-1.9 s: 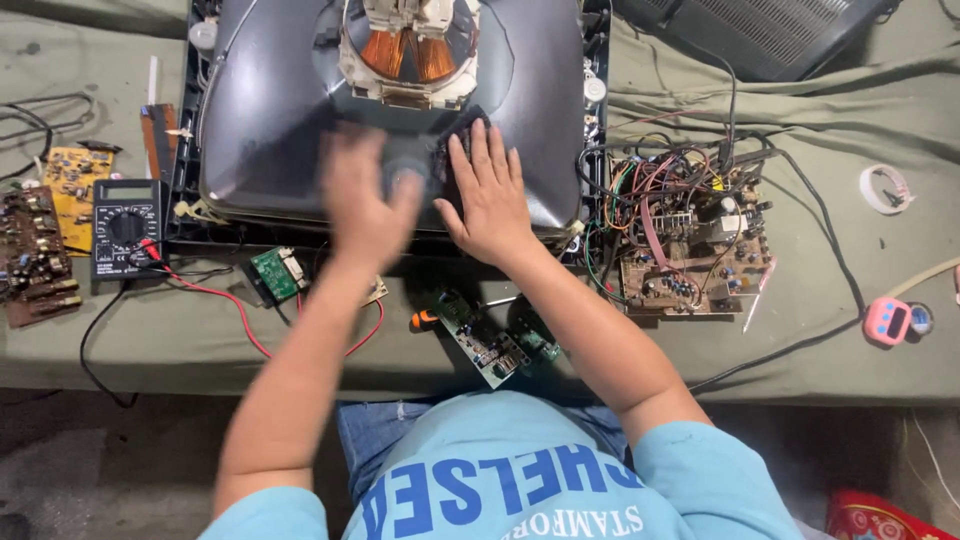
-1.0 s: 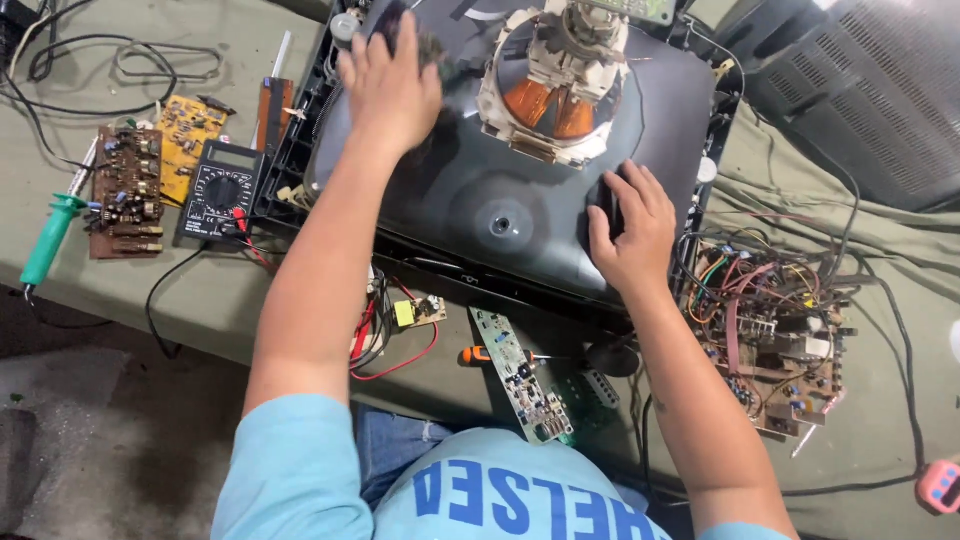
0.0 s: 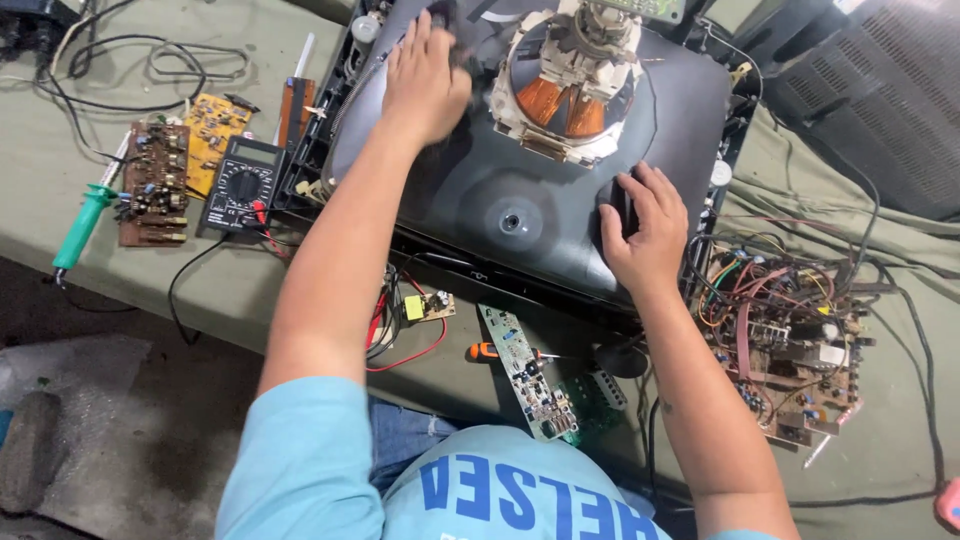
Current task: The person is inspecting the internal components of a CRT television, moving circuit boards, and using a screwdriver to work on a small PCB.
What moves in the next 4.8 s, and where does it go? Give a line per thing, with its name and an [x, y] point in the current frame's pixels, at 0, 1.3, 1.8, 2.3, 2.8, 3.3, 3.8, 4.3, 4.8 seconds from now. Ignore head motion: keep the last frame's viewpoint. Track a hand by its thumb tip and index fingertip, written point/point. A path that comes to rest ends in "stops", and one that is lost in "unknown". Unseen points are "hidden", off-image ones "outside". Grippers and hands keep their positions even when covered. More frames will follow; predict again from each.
dark patterned cloth: [439, 52] hidden [381, 242] stops
orange and black screwdriver: [490, 353] [490, 353] [497, 356] [490, 354] [468, 361] [422, 328] [428, 323] [518, 393] [644, 420]
long green circuit board: [528, 375] [528, 375] [528, 375] [528, 375] [542, 354] [575, 344] [523, 308] [516, 322] [516, 322]
left hand: [453, 77]/[454, 52] [394, 192]/[373, 163] [491, 367]/[490, 349] [491, 363]/[500, 337] [450, 353]/[454, 343] [373, 317]/[381, 314] [378, 320]/[389, 316] [492, 379]/[496, 374] [570, 441]/[580, 401]
right hand: [606, 206]/[621, 178] [573, 297]/[610, 240] [564, 378]/[565, 361] [570, 441]/[598, 399] [588, 399]/[598, 372] [641, 377]/[638, 368] [578, 349]/[595, 341] [575, 433]/[613, 384] [641, 437]/[652, 402]

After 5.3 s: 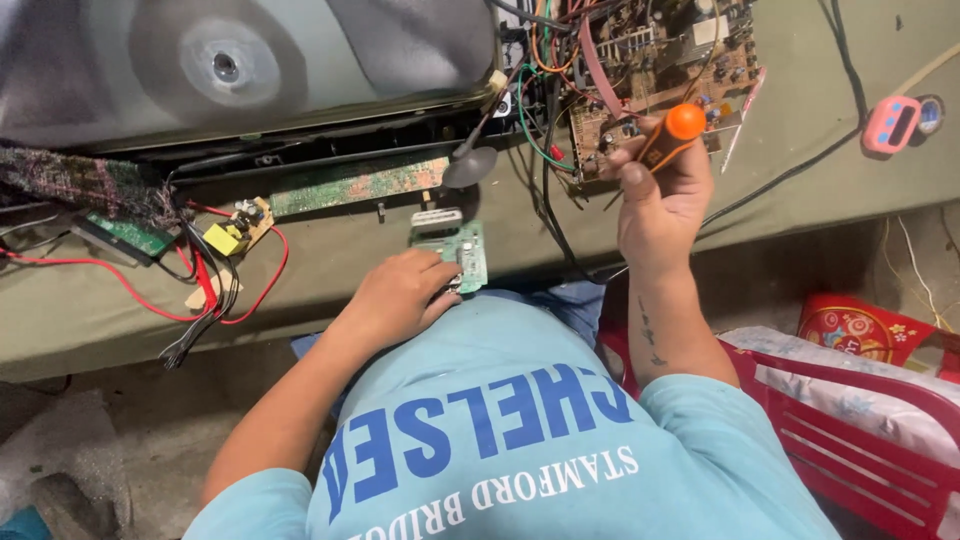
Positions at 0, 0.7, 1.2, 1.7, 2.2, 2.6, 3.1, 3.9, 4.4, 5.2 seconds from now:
orange and black screwdriver: [663, 145] [569, 162] [470, 217] [470, 217] [469, 220] [463, 231] [452, 253] [476, 282] [466, 285] [438, 306]
small green PCB with terminal blocks: [450, 251] [410, 213] [411, 211] [408, 212] [409, 211] [411, 212] [413, 211] [412, 208] [410, 206] [403, 205]
left hand: [453, 297]/[454, 274] [446, 254]/[431, 240] [446, 256]/[435, 238] [440, 254]/[437, 239] [440, 256]/[437, 239] [441, 255]/[437, 239] [441, 252]/[435, 239] [441, 253]/[436, 241] [440, 255]/[444, 247] [433, 252]/[433, 252]
right hand: [632, 166]/[646, 126] [630, 169]/[550, 140] [541, 216]/[445, 235] [542, 213]/[444, 235] [540, 218]/[441, 239] [529, 231]/[437, 251] [477, 263]/[434, 271] [484, 307]/[464, 286] [482, 306]/[462, 276] [432, 309]/[409, 300]

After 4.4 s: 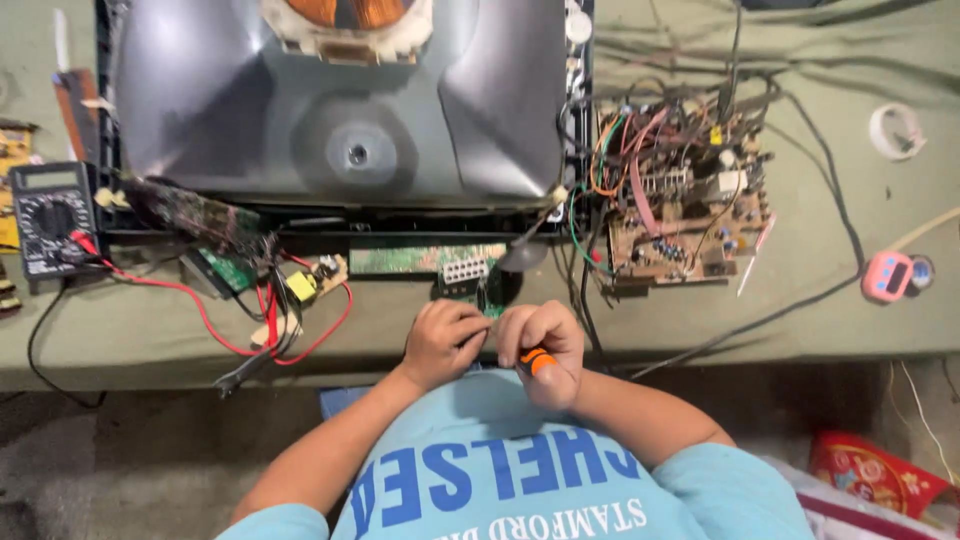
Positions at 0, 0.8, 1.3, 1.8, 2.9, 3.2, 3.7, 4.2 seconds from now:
orange and black screwdriver: [534, 359] [512, 370] [513, 358] [521, 378] [517, 407] [524, 337] [571, 327] [563, 330]
right hand: [546, 378]/[525, 351] [507, 374]/[482, 364] [519, 360]/[486, 359] [512, 399]/[503, 368] [526, 454]/[484, 402] [542, 356]/[507, 331] [626, 342]/[555, 321] [614, 342]/[546, 329]

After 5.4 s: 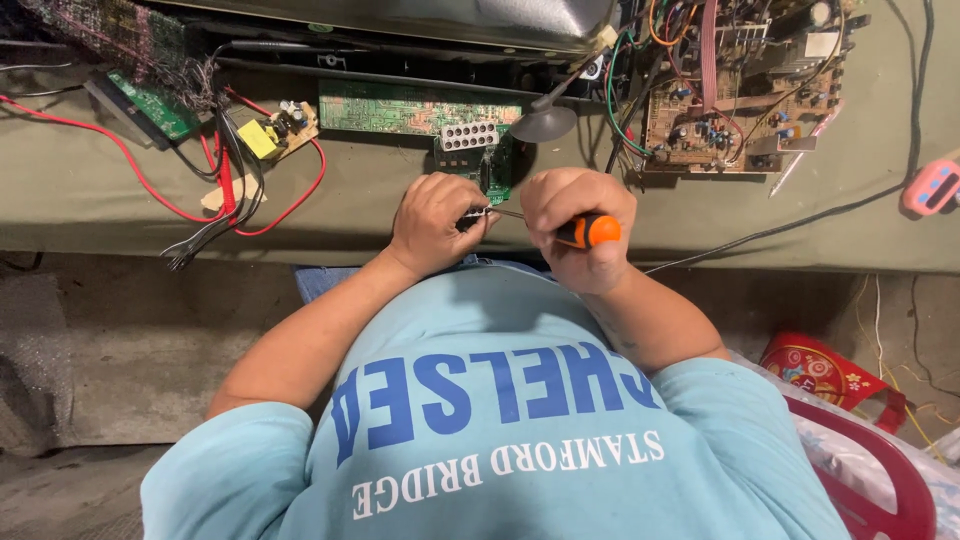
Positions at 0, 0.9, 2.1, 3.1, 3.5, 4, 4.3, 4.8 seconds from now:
orange and black screwdriver: [578, 229] [611, 244] [595, 274] [580, 272] [564, 278] [548, 297] [568, 267] [542, 249]
right hand: [611, 257]/[539, 234] [629, 268]/[581, 249] [615, 299]/[559, 277] [596, 307]/[540, 271] [578, 292]/[553, 265] [570, 303]/[513, 294] [587, 296]/[552, 240] [567, 255]/[520, 236]

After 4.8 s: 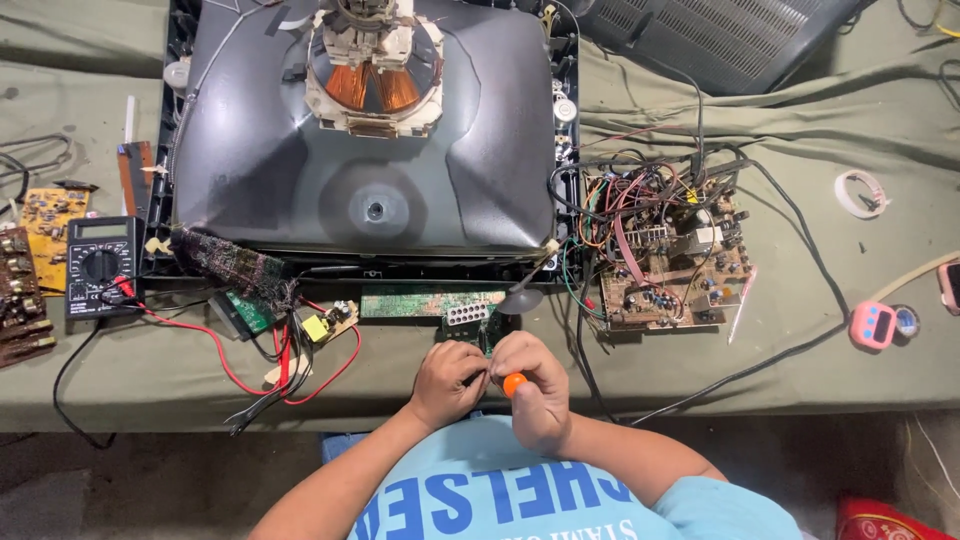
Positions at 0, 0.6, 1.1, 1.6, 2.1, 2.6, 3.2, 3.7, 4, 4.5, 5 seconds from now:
orange and black screwdriver: [513, 384] [528, 389] [511, 382] [527, 399] [511, 419] [531, 383] [541, 412] [592, 375] [581, 381] [569, 375] [561, 376]
right hand: [528, 385]/[499, 378] [543, 404]/[524, 369] [531, 377]/[495, 377] [534, 411]/[515, 381] [533, 409]/[485, 421] [547, 402]/[521, 373] [577, 484]/[509, 414] [639, 380]/[616, 355] [620, 388]/[595, 364] [595, 385]/[574, 364] [580, 388]/[560, 365]

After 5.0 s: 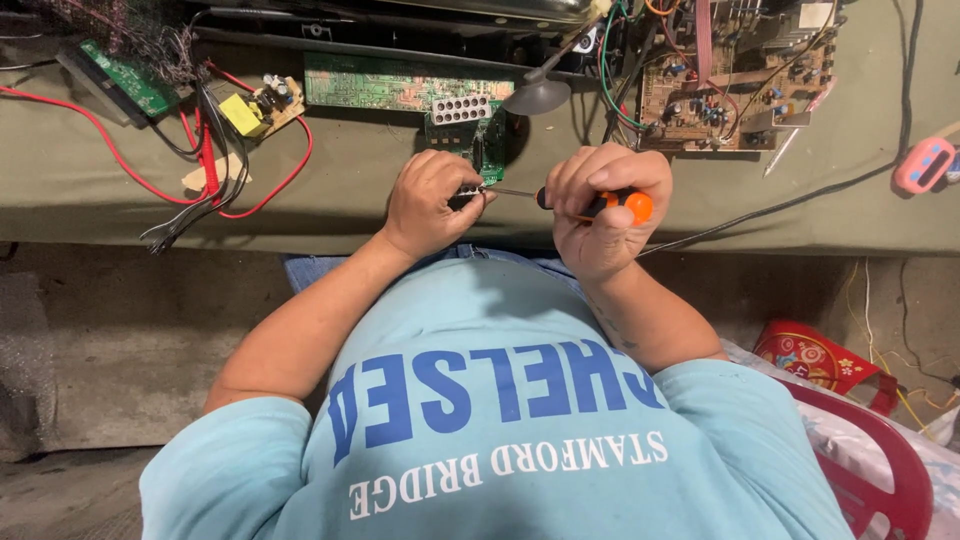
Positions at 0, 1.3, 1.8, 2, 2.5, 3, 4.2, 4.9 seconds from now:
orange and black screwdriver: [600, 202] [543, 227] [530, 250] [541, 222] [533, 216] [550, 229] [542, 221] [540, 262]
right hand: [629, 222]/[598, 188] [553, 250]/[548, 218] [517, 302]/[506, 240] [522, 248]/[548, 200] [535, 218]/[503, 208] [559, 260]/[526, 205] [551, 228]/[518, 211] [533, 283]/[509, 241]

